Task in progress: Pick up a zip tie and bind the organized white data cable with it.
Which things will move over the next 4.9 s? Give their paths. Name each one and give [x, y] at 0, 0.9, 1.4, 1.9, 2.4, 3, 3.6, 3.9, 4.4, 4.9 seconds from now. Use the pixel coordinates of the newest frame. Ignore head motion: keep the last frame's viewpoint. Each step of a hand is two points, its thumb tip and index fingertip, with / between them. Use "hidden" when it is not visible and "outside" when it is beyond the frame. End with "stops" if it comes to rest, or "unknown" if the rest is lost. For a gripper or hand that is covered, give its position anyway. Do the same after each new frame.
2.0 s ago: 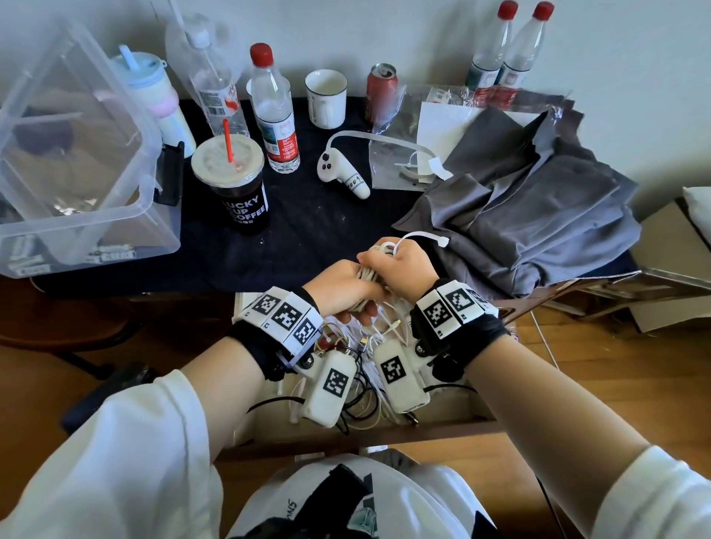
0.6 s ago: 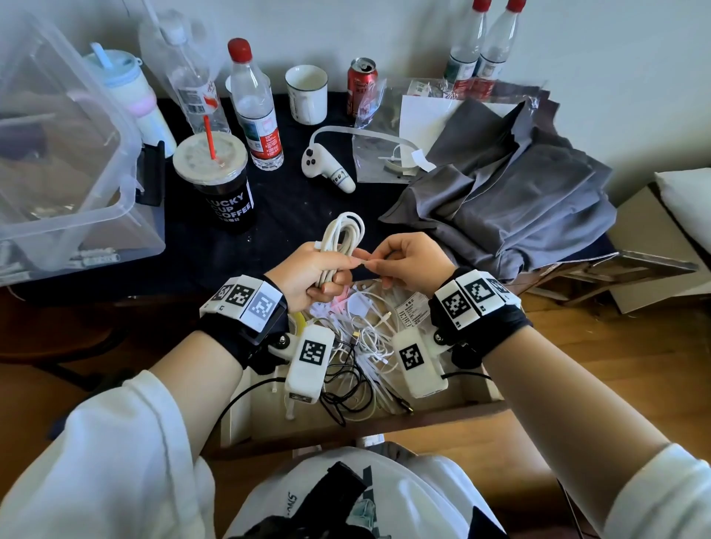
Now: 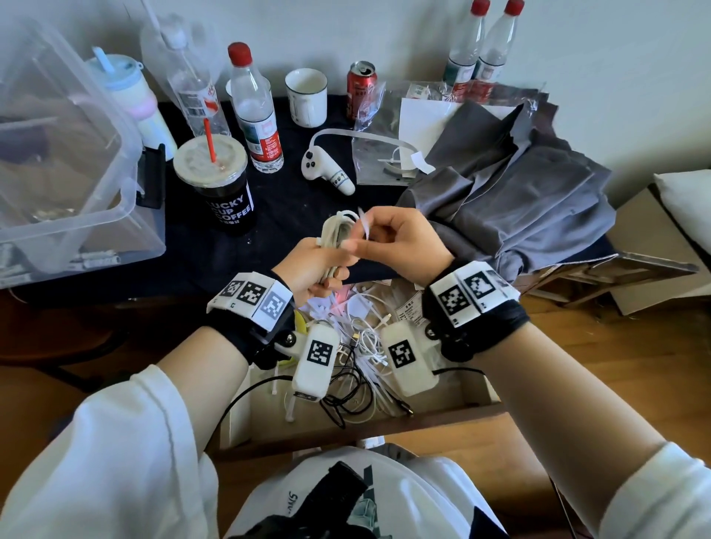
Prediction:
coiled white data cable: [334, 239] [338, 245] [340, 231] [344, 231] [351, 256] [355, 258] [325, 227] [345, 226] [358, 235] [357, 227]
white zip tie: [363, 226] [389, 222] [340, 233] [344, 230] [336, 239] [351, 240] [353, 243] [358, 240] hidden hidden
left hand: [352, 257]/[348, 260] [364, 258]/[368, 263] [361, 249]/[369, 251] [363, 248]/[369, 248] [368, 259]/[368, 259] [359, 279]/[350, 274] [335, 245]/[348, 235] [358, 244]/[365, 240] [380, 248]/[372, 261] [373, 237]/[366, 249]
right hand: [338, 248]/[351, 239] [333, 243]/[347, 232] [353, 214]/[370, 249] [355, 211]/[380, 244] [333, 228]/[349, 231] [348, 223]/[353, 225] [379, 248]/[385, 251] [360, 259]/[364, 272] [368, 260]/[363, 269] [370, 248]/[392, 271]

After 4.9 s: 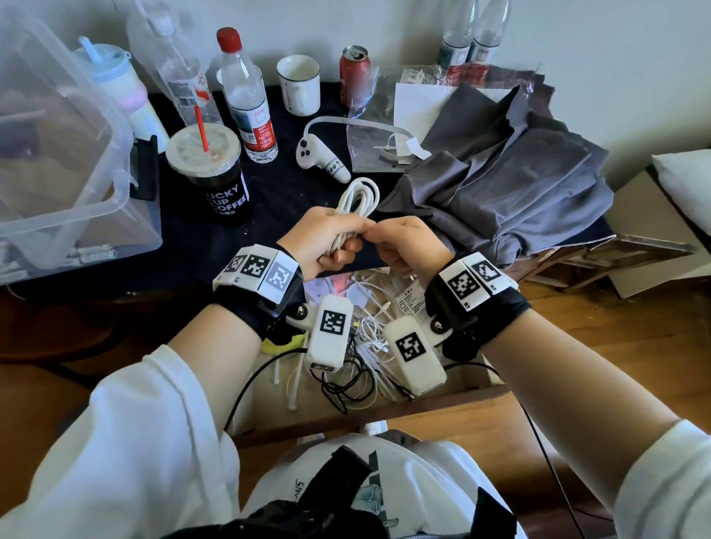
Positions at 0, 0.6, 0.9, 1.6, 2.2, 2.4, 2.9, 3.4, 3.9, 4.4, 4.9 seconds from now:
coiled white data cable: [353, 211] [366, 209] [368, 212] [353, 225] [352, 222] [352, 224] [353, 212] [351, 207] [355, 214] [361, 222] [367, 228]
white zip tie: hidden hidden hidden [375, 233] [369, 219] [377, 225] [383, 228] [382, 204] [372, 230] [375, 238] [378, 247]
left hand: [370, 221]/[362, 233] [375, 199]/[363, 213] [375, 195]/[368, 229] [374, 226]/[372, 239] [366, 210]/[374, 229] [351, 221]/[372, 226] [352, 217]/[366, 216] [348, 208]/[356, 218] [349, 218]/[364, 221] [356, 228]/[372, 230] [373, 233]/[366, 227]
right hand: [366, 233]/[389, 254] [363, 235]/[370, 254] [370, 231]/[370, 249] [371, 239]/[392, 263] [372, 220]/[389, 243] [392, 216]/[394, 213] [394, 185]/[383, 212] [385, 197]/[373, 210] [374, 207]/[385, 212] [382, 224]/[387, 222] [368, 228]/[397, 214]

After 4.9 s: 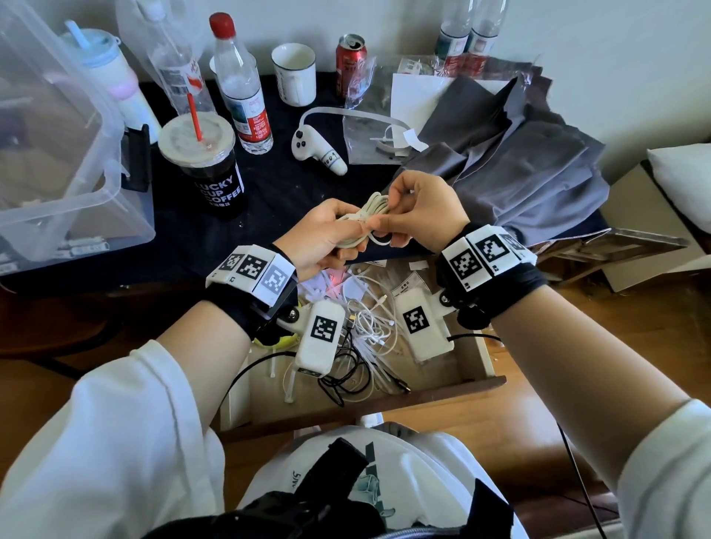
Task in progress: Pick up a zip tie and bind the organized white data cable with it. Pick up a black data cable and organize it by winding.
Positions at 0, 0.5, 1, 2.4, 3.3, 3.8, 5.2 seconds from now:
coiled white data cable: [364, 219] [360, 234] [378, 264] [301, 391] stops
white zip tie: [375, 239] [366, 259] [378, 237] [298, 386] hidden hidden hidden
off-white data cable: hidden hidden hidden [330, 311] [316, 280] [389, 230] [422, 142]
black data cable: [347, 372] [347, 372] [347, 372] [347, 372] [347, 372] [324, 339] [332, 349]
left hand: [371, 224]/[363, 218] [361, 240]/[357, 240] [370, 267]/[375, 265] [270, 341]/[276, 339] [312, 313]/[314, 308] [310, 318]/[308, 323] [345, 234]/[348, 209]
right hand: [366, 219]/[395, 205] [354, 223]/[364, 219] [376, 200]/[380, 206] [320, 350]/[314, 343] [332, 292]/[331, 291] [405, 217]/[415, 221] [467, 122]/[477, 119]

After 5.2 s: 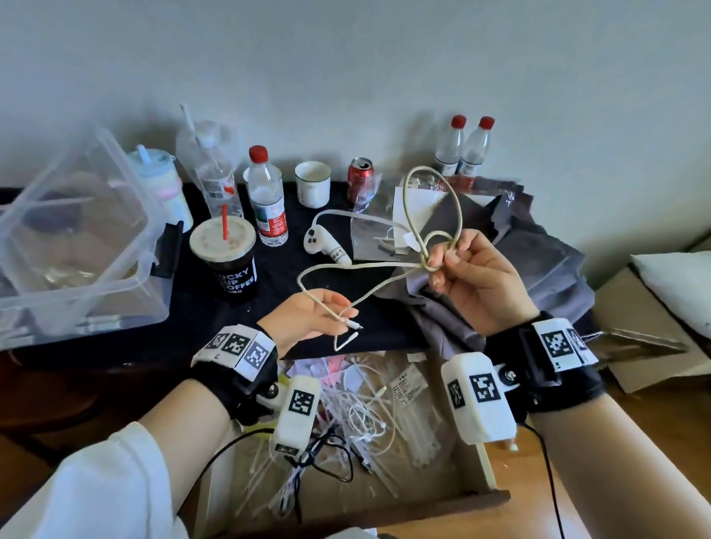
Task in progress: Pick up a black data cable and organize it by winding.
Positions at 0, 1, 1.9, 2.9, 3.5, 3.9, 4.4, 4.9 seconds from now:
off-white data cable: [413, 258] [366, 281] [316, 322] [358, 337] [373, 364] [346, 336] [368, 295] [365, 301]
left hand: [344, 330]/[348, 307] [355, 281]/[369, 284] [280, 281]/[284, 282] [319, 308]/[317, 331] [372, 336]/[380, 348] [346, 313]/[356, 296] [330, 329]/[333, 347] [347, 309]/[349, 339]
right hand: [447, 253]/[457, 248] [388, 303]/[378, 293] [399, 331]/[392, 338] [387, 341]/[383, 351] [347, 319]/[358, 339] [369, 299]/[361, 312] [405, 310]/[388, 298] [378, 297]/[378, 305]

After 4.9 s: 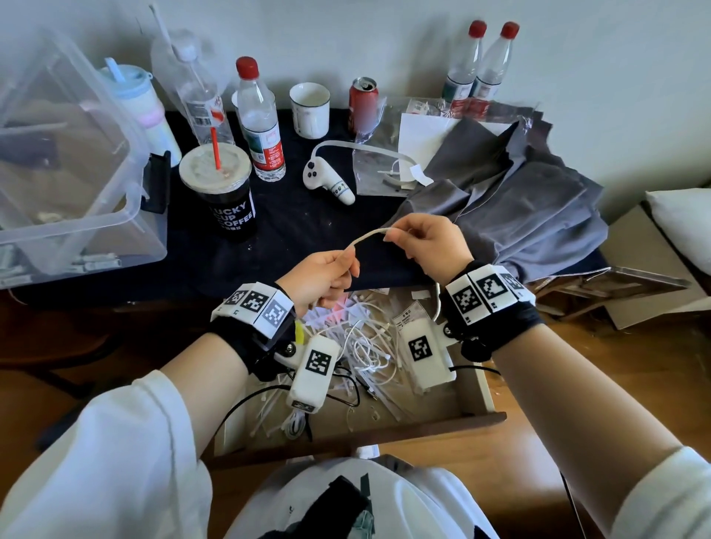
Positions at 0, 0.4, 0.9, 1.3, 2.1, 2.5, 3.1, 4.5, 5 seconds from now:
off-white data cable: [372, 233] [379, 220] [358, 229] [344, 246] [374, 225] [338, 227] [346, 255] [329, 241] [349, 239]
left hand: [353, 242]/[356, 272] [359, 237]/[367, 267] [364, 191]/[382, 202] [355, 202]/[379, 205] [363, 223]/[367, 245] [339, 185]/[351, 169] [360, 235]/[378, 243] [343, 226]/[344, 209] [352, 215]/[368, 252]
right hand: [386, 228]/[386, 237] [391, 209]/[397, 214] [359, 251]/[349, 262] [344, 275]/[351, 286] [376, 216]/[376, 215] [346, 262]/[327, 261] [347, 259]/[352, 251] [333, 273]/[346, 277] [362, 219]/[357, 221]

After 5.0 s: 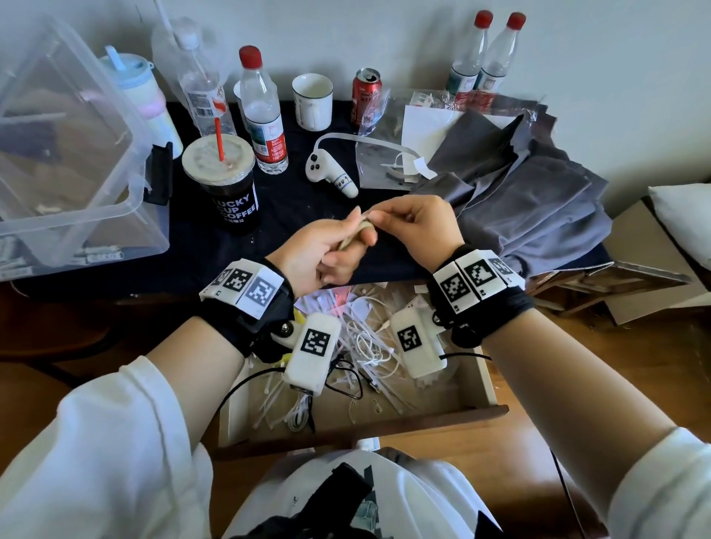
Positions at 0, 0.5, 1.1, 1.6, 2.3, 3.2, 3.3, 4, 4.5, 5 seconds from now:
off-white data cable: [355, 231] [340, 216] [346, 252] [345, 207] [333, 231] [356, 252] [356, 253] [349, 257] [354, 286] [322, 364]
left hand: [358, 207]/[375, 244] [350, 186]/[357, 187] [357, 229]/[361, 271] [339, 188]/[349, 213] [345, 211]/[349, 202] [347, 194]/[367, 243] [350, 203]/[364, 241] [376, 293]/[370, 282] [366, 306]/[368, 303] [336, 379]/[337, 392]
right hand: [368, 211]/[363, 213] [341, 253]/[351, 275] [350, 244]/[360, 240] [373, 221]/[362, 223] [345, 262]/[348, 272] [348, 227]/[363, 237] [348, 222]/[367, 233] [340, 232]/[347, 245] [344, 264]/[353, 263] [379, 356]/[382, 362]

